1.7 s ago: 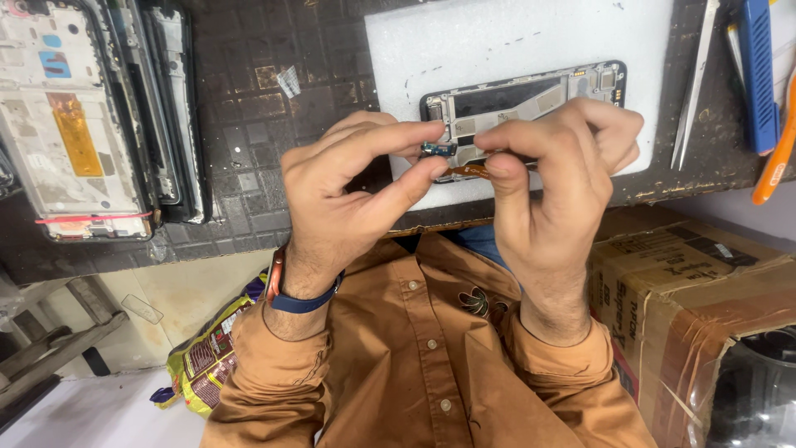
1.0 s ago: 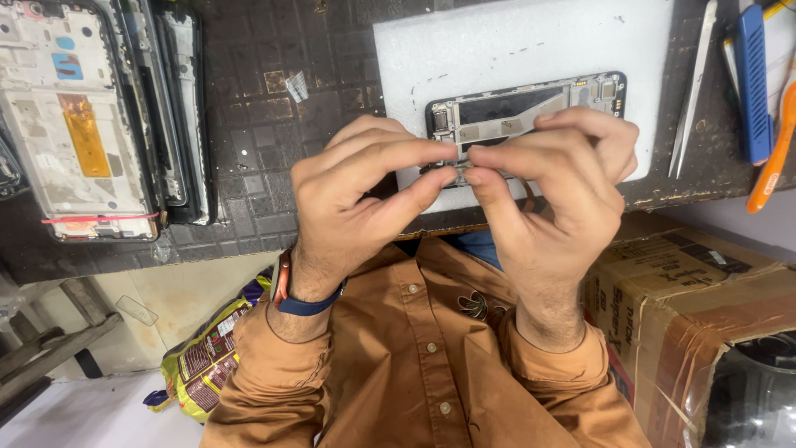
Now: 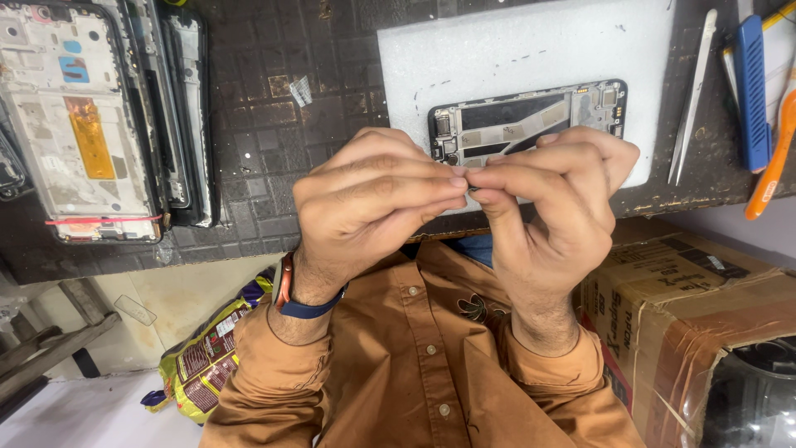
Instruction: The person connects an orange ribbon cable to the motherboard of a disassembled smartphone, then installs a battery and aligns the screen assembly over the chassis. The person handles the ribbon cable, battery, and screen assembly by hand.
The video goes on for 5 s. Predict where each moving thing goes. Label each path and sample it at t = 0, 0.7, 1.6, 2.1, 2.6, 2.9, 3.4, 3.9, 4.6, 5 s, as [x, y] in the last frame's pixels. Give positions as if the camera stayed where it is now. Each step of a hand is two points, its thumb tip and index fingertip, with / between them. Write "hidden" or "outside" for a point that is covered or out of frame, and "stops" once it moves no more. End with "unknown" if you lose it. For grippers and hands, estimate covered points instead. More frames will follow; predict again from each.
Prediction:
small blue-green circuit board: hidden hidden [460, 184] [449, 181] [451, 177] [446, 176] [449, 170] [446, 160] [447, 154] [455, 162]
wide orange ribbon cable: hidden hidden [520, 191] [505, 193] [502, 189] [493, 176] [481, 156] [478, 149] [473, 140] [513, 132]
narrow orange ribbon cable: hidden hidden hidden hidden hidden hidden [488, 179] [487, 168] [485, 163] [480, 165]
left hand: [462, 205]/[456, 187] [467, 213]/[464, 189] [457, 192]/[454, 166] [450, 184]/[453, 154] [446, 176]/[435, 163] [439, 182]/[431, 167] [338, 137]/[396, 112] [415, 123]/[422, 111] [443, 157]/[435, 136] [441, 161]/[434, 149]
right hand: [464, 177]/[479, 171] [464, 171]/[477, 175] [470, 170]/[488, 178] [462, 169]/[485, 182] [452, 189]/[490, 168] [447, 198]/[480, 176] [468, 192]/[482, 144] [465, 192]/[461, 135] [466, 187]/[463, 129] [461, 180]/[459, 136]

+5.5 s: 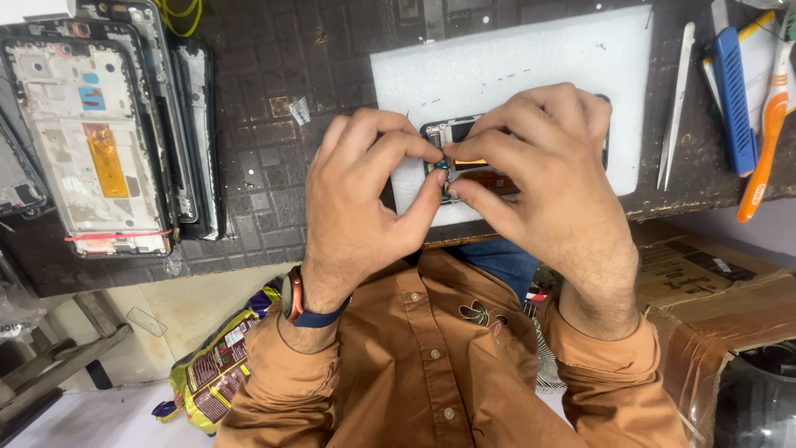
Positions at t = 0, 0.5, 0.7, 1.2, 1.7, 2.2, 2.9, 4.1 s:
wide orange ribbon cable: [470, 162] [472, 158] [472, 155] [478, 154] [478, 153] [480, 153] [474, 156] [513, 141]
left hand: [435, 173]/[428, 157] [433, 175]/[419, 164] [433, 176]/[418, 165] [431, 169]/[418, 163] [430, 164]/[422, 160] [433, 159]/[435, 152] [437, 160]/[424, 152] [423, 209]/[438, 162]
right hand: [447, 191]/[456, 157] [448, 186]/[454, 153] [450, 184]/[456, 149] [460, 166]/[460, 148] [461, 164]/[463, 149] [462, 164]/[465, 150] [457, 172]/[461, 150] [529, 184]/[542, 182]

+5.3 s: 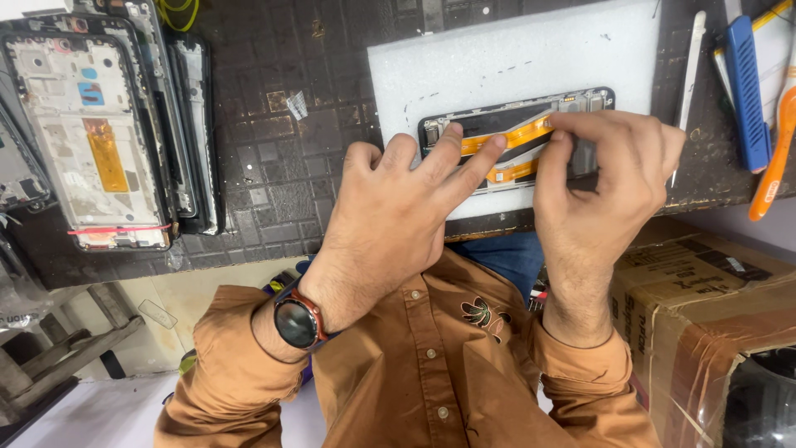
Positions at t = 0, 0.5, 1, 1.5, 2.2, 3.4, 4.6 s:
wide orange ribbon cable: [512, 136] [515, 135] [523, 131] [522, 129] [529, 127] [555, 128] [555, 128]
blue utility knife: [746, 90] [746, 90] [746, 90] [746, 90] [746, 90] [746, 90] outside
orange and white toothbrush: [785, 122] [785, 122] [785, 122] [785, 122] [785, 122] [785, 122] outside
left hand: [430, 195]/[495, 136] [429, 189]/[489, 132] [471, 184]/[499, 148] [478, 182]/[518, 133] [478, 178]/[513, 135] [503, 166]/[475, 127] [486, 140]/[482, 113]
right hand: [567, 142]/[555, 130] [566, 135]/[557, 123] [569, 132]/[570, 123] [571, 136]/[575, 134] [620, 166]/[625, 149] [619, 171]/[631, 160] outside

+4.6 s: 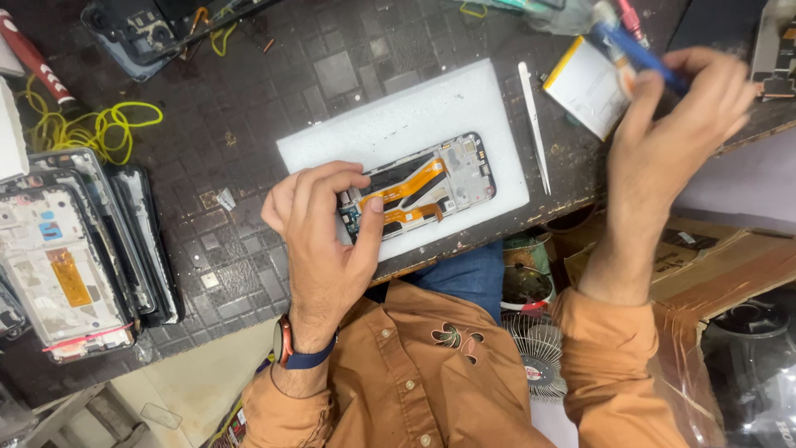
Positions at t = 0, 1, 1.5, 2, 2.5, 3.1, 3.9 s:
yellow-edged phone battery: [588, 87] [593, 85] [576, 98] [637, 30] [655, 58] [381, 233] [399, 200]
blue utility knife: [641, 56] [651, 82] stops
orange and white toothbrush: [626, 72] [634, 88] stops
left hand: [376, 203]/[363, 184] [344, 200]/[357, 182] [352, 203]/[356, 183] [354, 203]/[355, 185] [356, 209]/[354, 185] [302, 220]/[305, 202] [340, 209]/[341, 201]
right hand: [652, 101]/[665, 85] [562, 114]/[638, 72] [575, 78]/[592, 67] [663, 48]/[661, 34] [705, 82]/[691, 73] [420, 225]/[394, 192] [409, 195]/[422, 147]

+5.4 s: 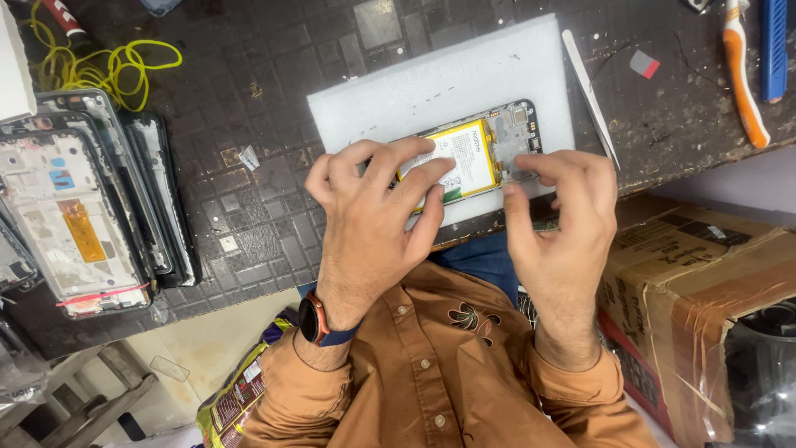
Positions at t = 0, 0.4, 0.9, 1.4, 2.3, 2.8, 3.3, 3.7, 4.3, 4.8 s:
right hand: [512, 189]/[525, 162] [498, 190]/[513, 168] [505, 194]/[509, 176] [507, 193]/[509, 176] [508, 192]/[513, 179] [512, 194]/[510, 175] [515, 188]/[512, 169] [511, 192]/[502, 166] [497, 164]/[509, 163] [506, 157]/[514, 156]

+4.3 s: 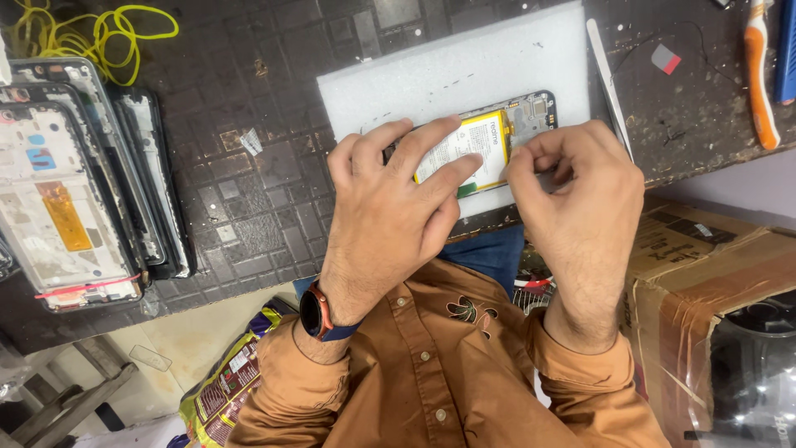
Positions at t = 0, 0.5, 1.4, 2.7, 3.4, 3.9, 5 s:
left hand: [450, 191]/[474, 162] [451, 191]/[475, 162] [452, 187]/[477, 160] [395, 168]/[427, 144] [385, 172]/[388, 150] [389, 136]/[389, 124] [388, 138]/[391, 129]
right hand: [518, 154]/[530, 153] [528, 147]/[535, 146] [532, 181]/[547, 151] [517, 178]/[531, 137] [509, 179]/[516, 150] stops

